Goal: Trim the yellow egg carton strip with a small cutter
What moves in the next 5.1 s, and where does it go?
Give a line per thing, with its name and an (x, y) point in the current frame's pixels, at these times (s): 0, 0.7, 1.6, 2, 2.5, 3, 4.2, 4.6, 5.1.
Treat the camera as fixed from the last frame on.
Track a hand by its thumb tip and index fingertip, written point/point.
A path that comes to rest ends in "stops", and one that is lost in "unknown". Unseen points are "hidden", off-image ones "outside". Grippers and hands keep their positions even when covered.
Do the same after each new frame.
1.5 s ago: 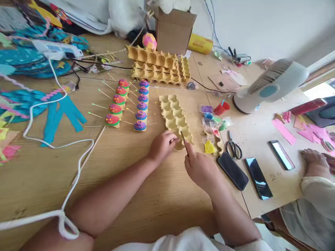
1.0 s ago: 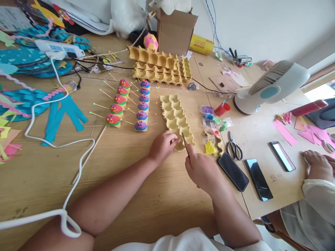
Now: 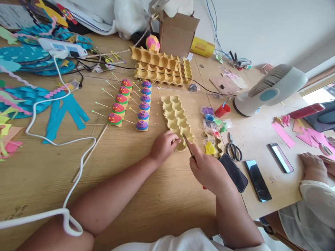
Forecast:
small red-handled cutter: (189, 149) (191, 153) (189, 144) (189, 148) (187, 146) (187, 143) (188, 144) (188, 143) (187, 141)
left hand: (180, 140)/(179, 142) (180, 140)/(179, 142) (178, 138)/(178, 140) (178, 137)/(178, 138) (178, 137)/(178, 139) (183, 144)/(180, 135) stops
right hand: (193, 157)/(189, 146) (196, 164)/(192, 152) (193, 152)/(189, 142) (194, 158)/(190, 145) (192, 159)/(190, 145) (191, 154)/(189, 142) (191, 153)/(188, 141) (190, 152)/(188, 140) (189, 149)/(187, 138)

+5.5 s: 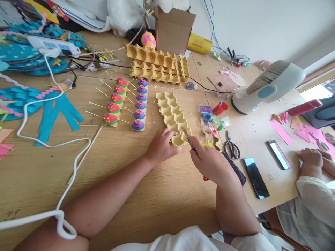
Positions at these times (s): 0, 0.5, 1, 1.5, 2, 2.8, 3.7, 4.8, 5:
small red-handled cutter: (190, 142) (189, 144) (188, 144) (190, 148) (188, 144) (187, 144) (188, 140) (183, 144) (183, 143)
left hand: (179, 146)/(178, 135) (177, 144)/(178, 133) (177, 144)/(178, 133) (177, 144)/(178, 133) (177, 144)/(178, 133) (177, 144)/(179, 133) (174, 137)/(175, 133) stops
right hand: (194, 149)/(190, 139) (193, 153)/(189, 141) (192, 153)/(187, 143) (195, 155)/(190, 143) (193, 152)/(189, 141) (192, 153)/(188, 141) (191, 149)/(187, 137) (186, 154)/(184, 141) (187, 156)/(185, 142)

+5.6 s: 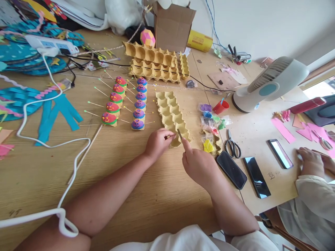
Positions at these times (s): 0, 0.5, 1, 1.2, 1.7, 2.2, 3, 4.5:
small red-handled cutter: (182, 139) (181, 138) (181, 139) (180, 136) (187, 147) (187, 146) (184, 144) (184, 147)
right hand: (186, 155)/(184, 140) (184, 152)/(183, 139) (184, 152)/(183, 138) (182, 151)/(183, 137) (194, 157)/(189, 144) (193, 155)/(188, 143) (189, 156)/(186, 144) (188, 160)/(186, 147)

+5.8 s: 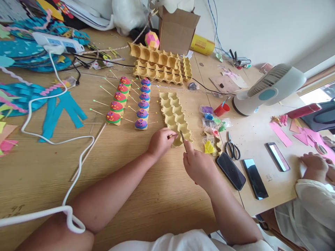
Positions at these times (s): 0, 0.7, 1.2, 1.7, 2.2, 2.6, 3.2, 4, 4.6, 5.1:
right hand: (187, 154)/(185, 143) (185, 151)/(184, 141) (185, 150)/(185, 140) (186, 153)/(186, 143) (190, 157)/(188, 146) (190, 156)/(188, 146) (191, 156)/(188, 147) (193, 157)/(191, 151) (193, 155)/(189, 145) (191, 156)/(189, 147)

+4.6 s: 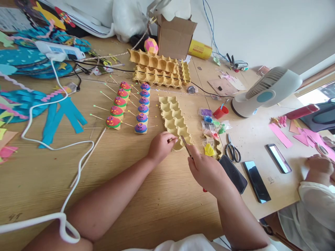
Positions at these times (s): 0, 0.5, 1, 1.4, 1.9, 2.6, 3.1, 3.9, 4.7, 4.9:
small red-handled cutter: (187, 148) (187, 148) (186, 148) (186, 149) (187, 147) (186, 148) (186, 148) (192, 153) (185, 146) (183, 143)

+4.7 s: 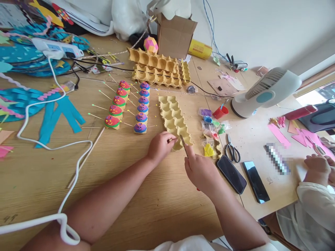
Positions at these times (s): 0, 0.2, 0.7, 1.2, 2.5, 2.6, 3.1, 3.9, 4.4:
small red-handled cutter: (184, 146) (182, 142) (184, 145) (184, 145) (188, 149) (188, 148) (187, 149) (189, 152) (192, 138)
right hand: (186, 156)/(185, 146) (186, 157)/(185, 146) (186, 157)/(186, 146) (186, 156)/(185, 146) (192, 157)/(189, 148) (192, 158)/(189, 148) (190, 159)/(187, 149) (192, 160)/(188, 150) (193, 146)/(190, 132)

